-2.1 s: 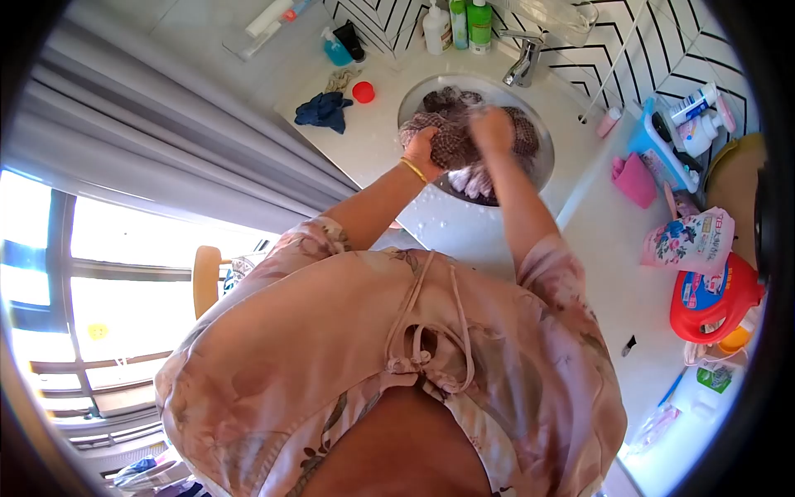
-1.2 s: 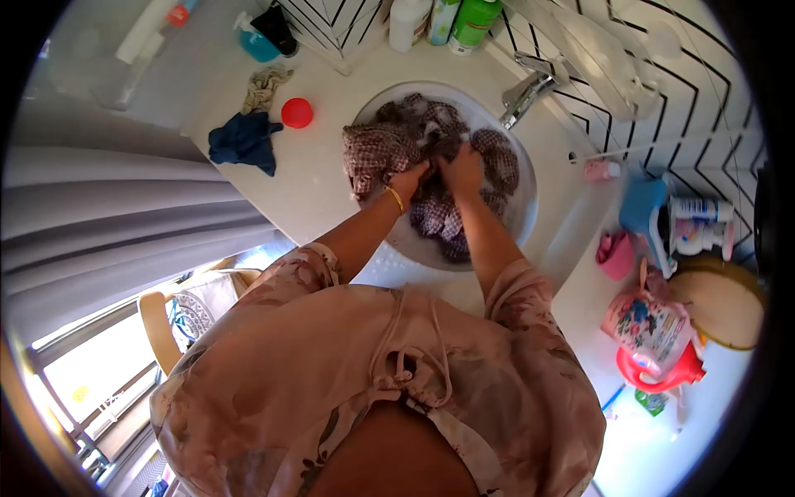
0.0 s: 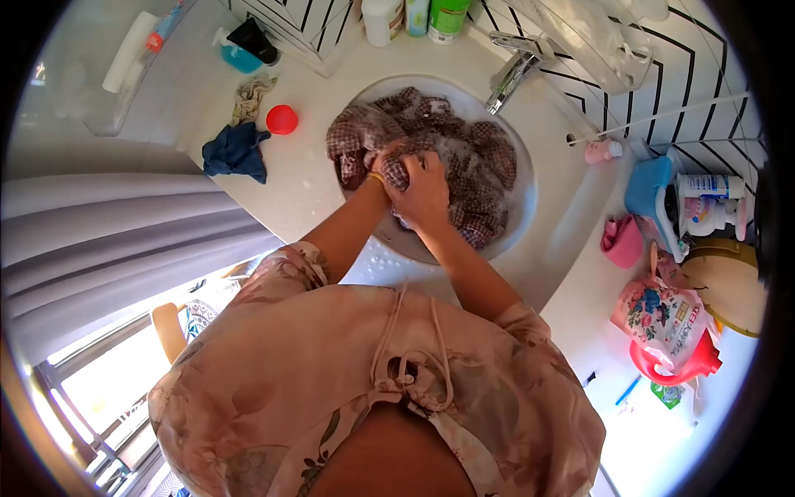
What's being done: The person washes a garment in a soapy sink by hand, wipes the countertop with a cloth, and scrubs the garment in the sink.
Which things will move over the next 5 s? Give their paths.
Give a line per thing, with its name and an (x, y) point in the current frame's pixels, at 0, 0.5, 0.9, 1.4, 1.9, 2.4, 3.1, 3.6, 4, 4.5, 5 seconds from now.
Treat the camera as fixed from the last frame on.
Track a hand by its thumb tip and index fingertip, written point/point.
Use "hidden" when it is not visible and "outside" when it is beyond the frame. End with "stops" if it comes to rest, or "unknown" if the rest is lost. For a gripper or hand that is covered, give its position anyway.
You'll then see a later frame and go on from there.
brown checkered garment: (435, 159) (428, 164) (437, 153) (430, 152) (429, 156) (432, 159) (398, 177) (434, 173) (425, 159) (434, 149) (440, 153)
left hand: (405, 143)/(419, 140) (413, 139)/(417, 149) (416, 148)/(424, 143) (408, 142)/(423, 144) (410, 146)/(416, 154) (405, 140)/(414, 141) (315, 109)/(353, 90) (355, 124)/(375, 112) (400, 154)/(411, 153) (400, 129)/(422, 132) (404, 141)/(419, 143)
right hand: (401, 166)/(419, 146) (426, 152)/(439, 147) (397, 160)/(417, 140) (421, 147)/(433, 137) (424, 145)/(434, 147) (407, 158)/(421, 145) (447, 201)/(450, 183) (508, 164)/(499, 156) (429, 151)/(445, 147) (414, 156)/(423, 159) (412, 159)/(427, 148)

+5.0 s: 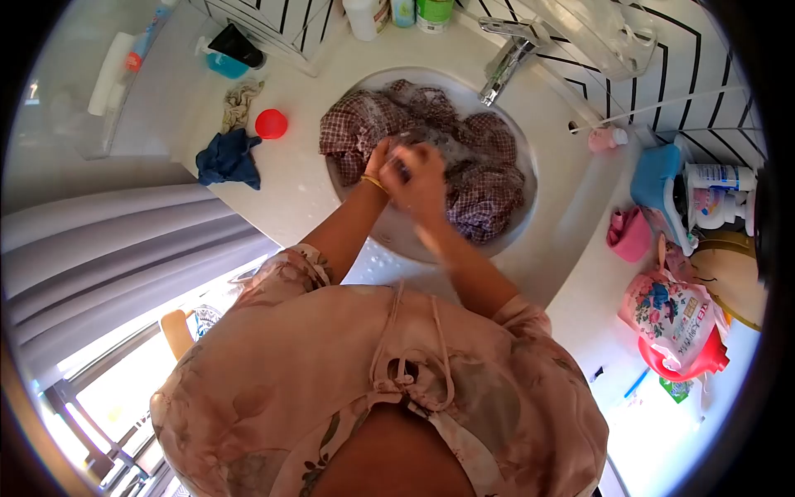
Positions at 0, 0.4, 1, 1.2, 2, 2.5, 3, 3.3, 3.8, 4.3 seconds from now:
brown checkered garment: (435, 149) (422, 150) (433, 154) (420, 162) (441, 193) (421, 159) (426, 156) (431, 153) (423, 157) (420, 152)
left hand: (397, 137)/(414, 139) (399, 134)/(413, 138) (393, 132)/(413, 137) (398, 141)/(409, 140) (352, 141)/(371, 125) (410, 149)/(418, 154) (405, 139)/(415, 147) (396, 138)/(420, 129) (411, 151)/(428, 149) (408, 139)/(406, 150)
right hand: (405, 158)/(420, 145) (436, 138)/(453, 135) (398, 164)/(411, 153) (439, 129)/(450, 129) (525, 195)/(515, 152) (444, 156)/(460, 137) (437, 145)/(441, 138) (399, 169)/(414, 153) (428, 141)/(442, 140) (428, 153)/(439, 148)

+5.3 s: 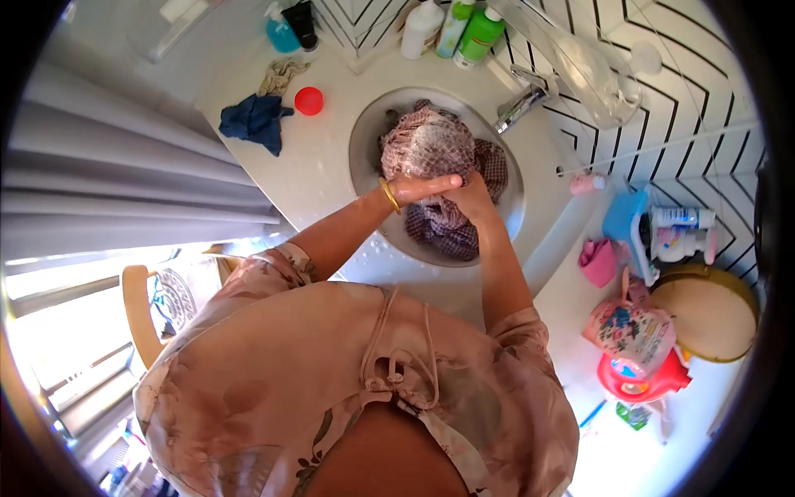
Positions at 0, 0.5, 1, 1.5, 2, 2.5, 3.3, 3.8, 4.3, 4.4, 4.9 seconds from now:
brown checkered garment: (437, 164) (473, 178) (464, 163) (434, 169) (434, 162) (431, 163) (429, 173) (431, 166) (437, 169) (434, 165) (430, 166)
left hand: (456, 171)/(461, 165) (381, 111)/(454, 109) (462, 84)/(474, 90) (418, 156)/(420, 161) (415, 153)/(425, 152) (411, 159)/(418, 155) (414, 156)/(415, 166) (417, 151)/(427, 154) (427, 151)/(434, 156) (420, 144)/(427, 150) (412, 141)/(425, 152)
right hand: (437, 187)/(446, 161) (501, 232)/(508, 181) (489, 194)/(490, 184) (444, 169)/(458, 167) (444, 160)/(450, 162) (442, 146)/(458, 135) (424, 162)/(433, 170) (438, 144)/(445, 144) (448, 143)/(453, 149) (450, 141)/(457, 148) (433, 152)/(440, 152)

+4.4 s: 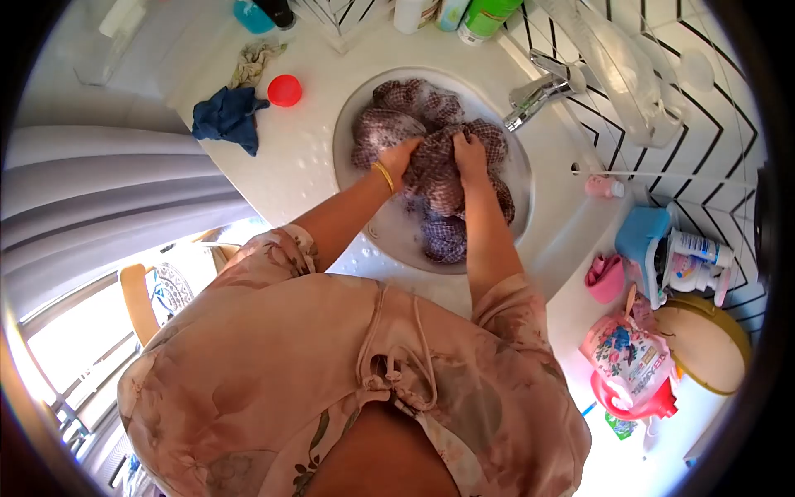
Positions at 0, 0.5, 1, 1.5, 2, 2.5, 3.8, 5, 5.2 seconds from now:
brown checkered garment: (432, 159) (428, 158) (428, 166) (513, 209) (522, 249) (433, 164) (449, 163) (436, 162) (441, 163)
left hand: (416, 137)/(424, 141) (407, 129)/(422, 142) (395, 128)/(415, 127) (541, 101)/(585, 102) (530, 104)/(533, 94) (417, 160)/(413, 165) (426, 153)/(436, 156) (410, 141)/(427, 143) (421, 147)/(436, 151)
right hand: (452, 132)/(460, 137) (431, 143)/(440, 141) (451, 154)/(444, 141) (525, 205)/(523, 168) (596, 283)/(607, 238) (458, 154)/(470, 150) (428, 168)/(445, 160) (431, 151)/(446, 147) (427, 163)/(442, 158)

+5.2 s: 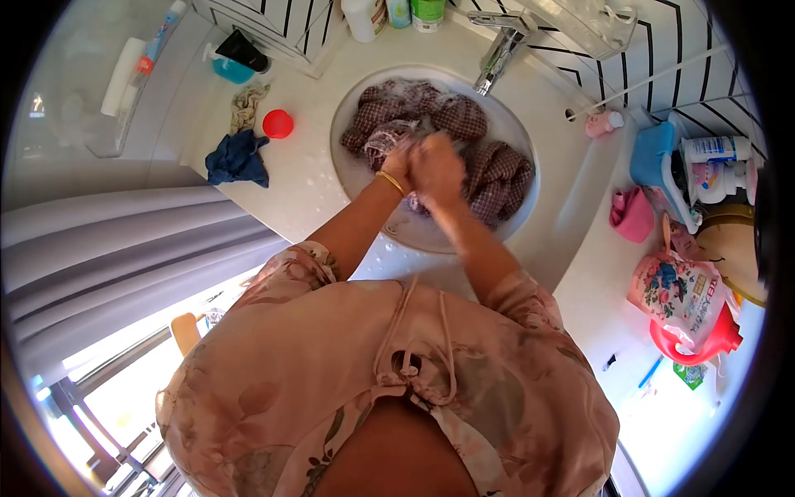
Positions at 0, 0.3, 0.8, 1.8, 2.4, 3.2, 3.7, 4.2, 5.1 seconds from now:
brown checkered garment: (432, 147) (430, 148) (434, 141) (389, 193) (673, 380) (439, 148) (435, 148) (427, 154) (432, 150)
left hand: (411, 139)/(426, 138) (410, 133)/(424, 142) (404, 128)/(426, 133) (349, 169)/(411, 157) outside (394, 120)/(410, 120) (425, 139)/(431, 147) (417, 147)/(430, 143) (417, 143)/(427, 150)
right hand: (415, 149)/(429, 141) (443, 137)/(454, 137) (410, 156)/(423, 147) (414, 216)/(422, 186) unknown

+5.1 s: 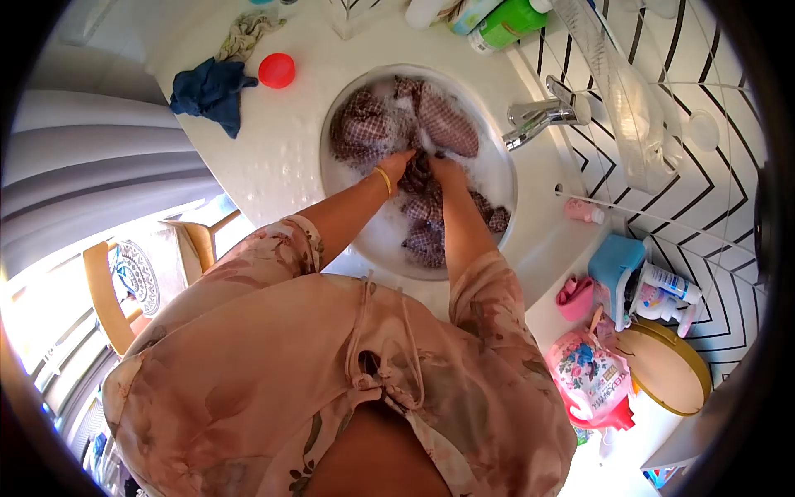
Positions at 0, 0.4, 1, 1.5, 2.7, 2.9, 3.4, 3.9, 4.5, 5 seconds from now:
brown checkered garment: (417, 162) (422, 165) (417, 175) (420, 161) (434, 168) (419, 158) (430, 162) (428, 175) (416, 153) (429, 154)
left hand: (409, 150)/(412, 159) (410, 146)/(428, 150) (426, 172)/(437, 175) (419, 157)/(413, 152) (435, 144)/(448, 151) (420, 143)/(417, 154) (424, 140)/(435, 152) (412, 148)/(427, 157) (407, 151)/(404, 159) (407, 150)/(417, 156)
right hand: (424, 160)/(440, 164) (408, 186)/(424, 171) (442, 169)/(446, 166) (428, 163)/(443, 167) (472, 153)/(462, 152) (432, 160)/(456, 161) (414, 176)/(436, 161) (413, 183)/(420, 184) (416, 161)/(437, 168) (399, 176)/(419, 171)

